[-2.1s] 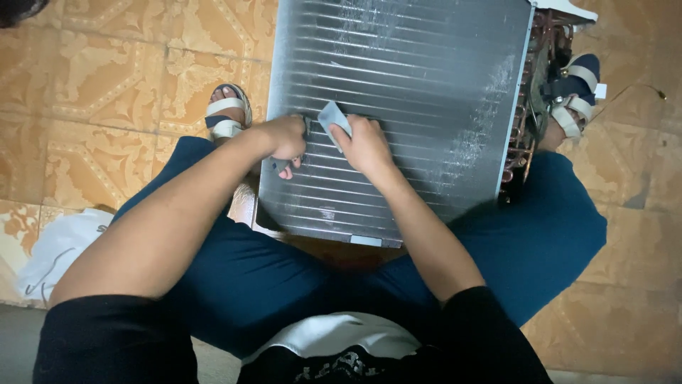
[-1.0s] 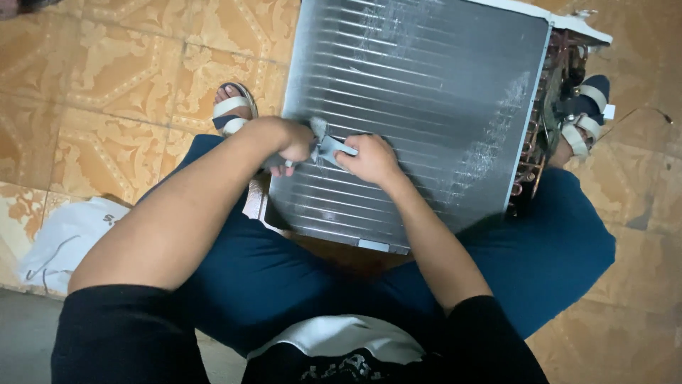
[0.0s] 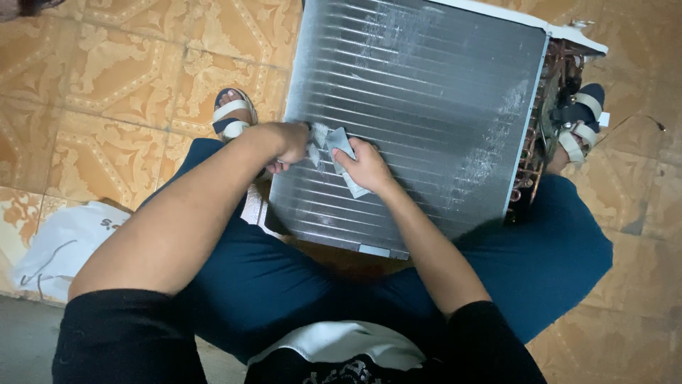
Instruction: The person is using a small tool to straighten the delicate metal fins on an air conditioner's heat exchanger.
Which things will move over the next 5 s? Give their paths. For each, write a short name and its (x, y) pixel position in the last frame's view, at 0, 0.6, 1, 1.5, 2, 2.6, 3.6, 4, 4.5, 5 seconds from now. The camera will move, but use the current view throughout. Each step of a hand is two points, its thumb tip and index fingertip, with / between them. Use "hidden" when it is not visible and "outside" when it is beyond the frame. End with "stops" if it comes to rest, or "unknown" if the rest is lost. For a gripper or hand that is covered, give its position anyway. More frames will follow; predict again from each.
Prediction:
left hand: (299, 153)/(289, 153) (302, 138)/(304, 125) (301, 142)/(305, 124) (302, 141)/(306, 123) (308, 141)/(311, 127) (311, 147)/(311, 128) (309, 149)/(311, 137) stops

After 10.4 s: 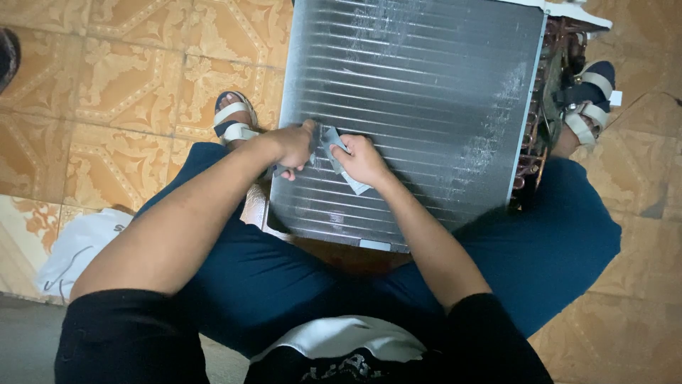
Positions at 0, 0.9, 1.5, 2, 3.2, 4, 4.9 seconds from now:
right hand: (333, 151)/(339, 162) (330, 153)/(339, 163) (338, 144)/(341, 154) (335, 145)/(337, 157) (336, 142)/(335, 150) (330, 142)/(336, 153) (337, 138)/(338, 147)

